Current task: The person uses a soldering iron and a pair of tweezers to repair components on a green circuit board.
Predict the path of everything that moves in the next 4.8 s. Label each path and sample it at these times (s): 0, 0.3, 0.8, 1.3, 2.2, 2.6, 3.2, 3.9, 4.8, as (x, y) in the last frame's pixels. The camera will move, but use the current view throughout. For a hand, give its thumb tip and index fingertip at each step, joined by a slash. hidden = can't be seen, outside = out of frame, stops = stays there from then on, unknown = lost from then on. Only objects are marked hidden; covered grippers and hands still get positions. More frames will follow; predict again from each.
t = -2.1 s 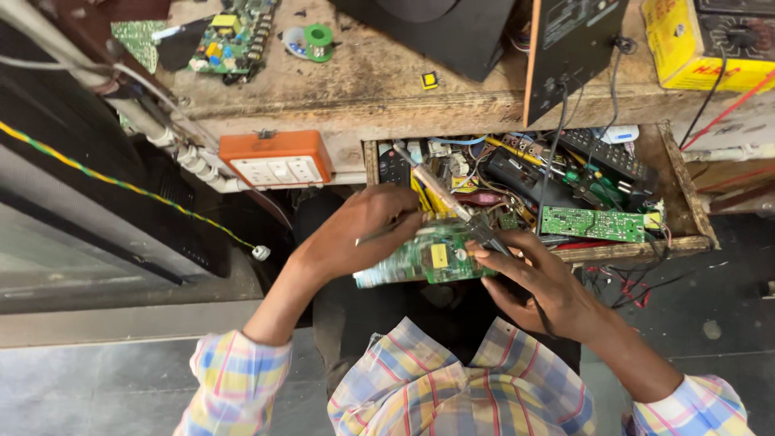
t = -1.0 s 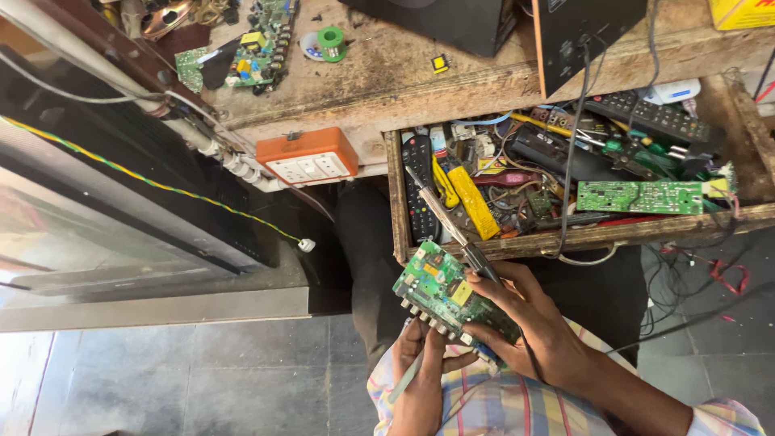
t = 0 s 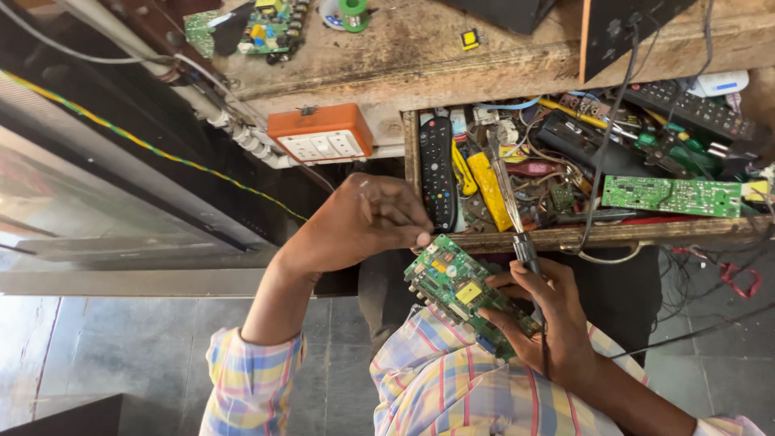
green circuit board with yellow transformer: (470, 297) (471, 294) (470, 291) (470, 288) (477, 320) (473, 325) (470, 326) (481, 328) (464, 323)
black-handled soldering iron: (521, 239) (524, 225) (523, 222) (521, 223) (520, 251) (513, 256) (504, 262) (548, 245) outside
metal tweezers: (394, 218) (447, 189) (455, 176) (463, 178) (411, 192) (438, 219) (445, 223) (454, 222) (433, 236)
left hand: (427, 234)/(423, 226) (453, 203)/(451, 211) (459, 187)/(458, 192) (468, 193)/(463, 196) (423, 213)/(431, 198) (442, 226)/(442, 242) (449, 233)/(447, 250) (449, 233)/(451, 248) (431, 244)/(436, 267)
right hand: (487, 311)/(513, 265) (493, 304)/(517, 254) (492, 301)/(514, 247) (493, 300)/(513, 249) (500, 326)/(518, 280) (497, 328)/(511, 284) (491, 333)/(502, 292) (553, 304)/(561, 273) outside

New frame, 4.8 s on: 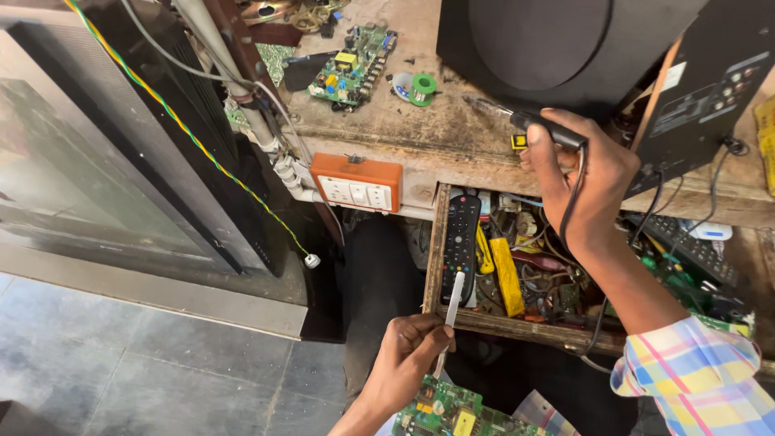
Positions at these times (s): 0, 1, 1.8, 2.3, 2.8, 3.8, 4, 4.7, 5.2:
black-handled soldering iron: (523, 119) (514, 125) (511, 123) (511, 117) (508, 118) (687, 306) (691, 314) (717, 329) (582, 426)
right hand: (539, 130)/(545, 114) (528, 131)/(531, 119) (532, 132)/(531, 120) (536, 126)/(533, 116) (526, 132)/(527, 118) (766, 328)/(716, 309) (767, 331)/(718, 314) outside/(743, 338) outside/(624, 419)

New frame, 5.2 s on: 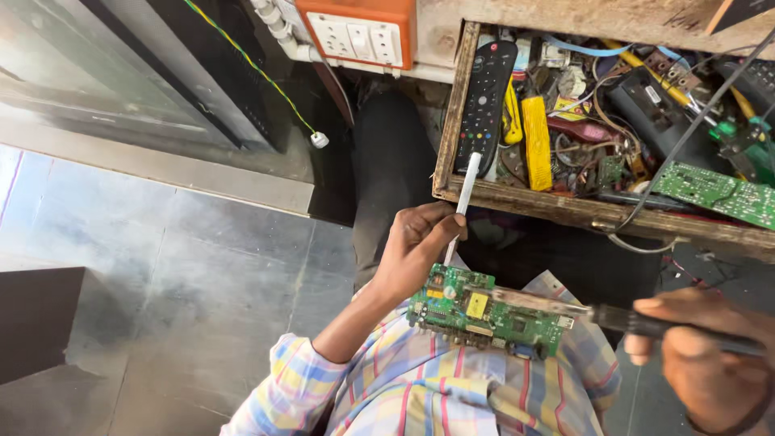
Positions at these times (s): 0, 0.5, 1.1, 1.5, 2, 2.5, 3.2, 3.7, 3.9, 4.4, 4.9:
black-handled soldering iron: (605, 316) (564, 302) (556, 312) (553, 305) (548, 306) (541, 298) (539, 302) (541, 309) (541, 311) (537, 308) (541, 313)
metal tweezers: (463, 207) (452, 216) (450, 214) (446, 214) (444, 219) (442, 219) (439, 220) (438, 221) (438, 221) (433, 220) (432, 220)
left hand: (461, 218)/(461, 241) (451, 225)/(452, 246) (448, 225)/(451, 245) (445, 224)/(449, 244) (444, 226)/(448, 249) (443, 228)/(446, 250) (440, 228)/(441, 253) stops
right hand: (685, 341)/(657, 312) (610, 308)/(599, 286) (596, 328)/(598, 298) (592, 316)/(587, 290) (591, 328)/(577, 296) (586, 319)/(574, 289) (580, 318)/(568, 289) (585, 329)/(569, 297) (583, 333)/(568, 298) stops

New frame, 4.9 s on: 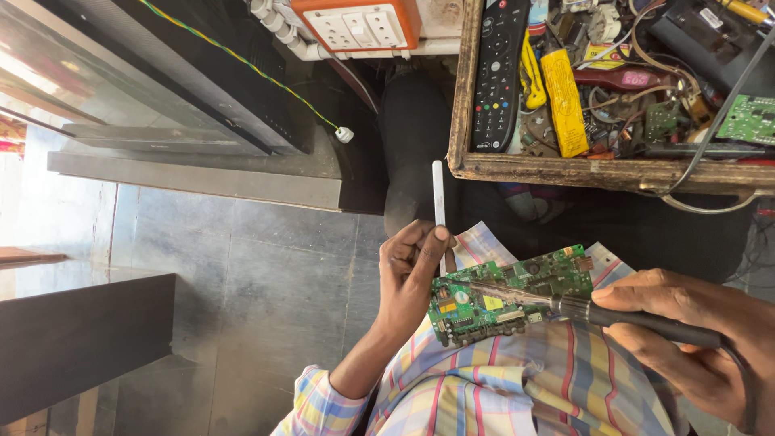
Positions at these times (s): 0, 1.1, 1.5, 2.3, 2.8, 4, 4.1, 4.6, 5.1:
black-handled soldering iron: (574, 309) (566, 308) (565, 306) (557, 315) (566, 300) (575, 321) (575, 321) (573, 312) (572, 314)
metal tweezers: (440, 218) (431, 230) (428, 230) (425, 231) (431, 229) (428, 232) (427, 232) stops
left hand: (443, 230)/(451, 250) (440, 251)/(442, 260) (438, 250)/(440, 260) (434, 248)/(442, 260) (439, 244)/(441, 261) (433, 247)/(441, 262) (432, 246)/(437, 264) (432, 248)/(441, 260) (428, 248)/(434, 262)
right hand: (621, 331)/(606, 294) (613, 326)/(594, 292) (619, 329)/(599, 291) (595, 344)/(582, 298) (616, 316)/(598, 281) (623, 344)/(608, 303) (623, 341)/(607, 302) (626, 332)/(606, 296) (624, 338)/(601, 301)

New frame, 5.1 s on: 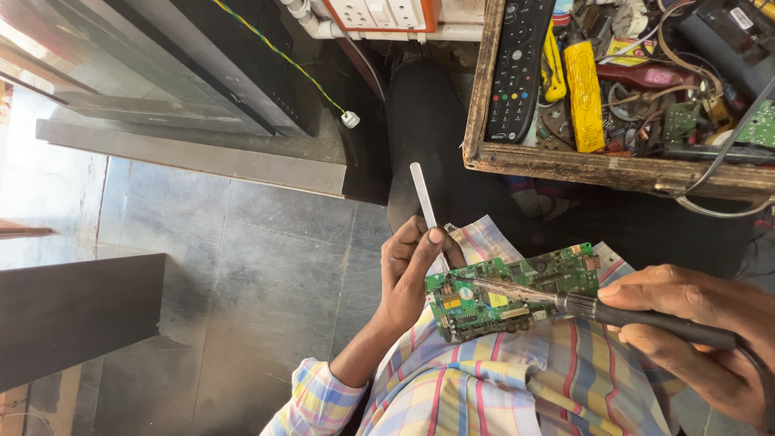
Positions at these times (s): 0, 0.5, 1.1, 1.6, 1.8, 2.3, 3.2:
black-handled soldering iron: (581, 305) (583, 303) (579, 306) (581, 296) (582, 292) (583, 290) (592, 295)
right hand: (633, 330)/(611, 293) (642, 326)/(621, 291) (635, 328)/(615, 292) (636, 311)/(616, 280) (637, 303)/(618, 274) (636, 299)/(615, 270) (649, 304)/(628, 277)

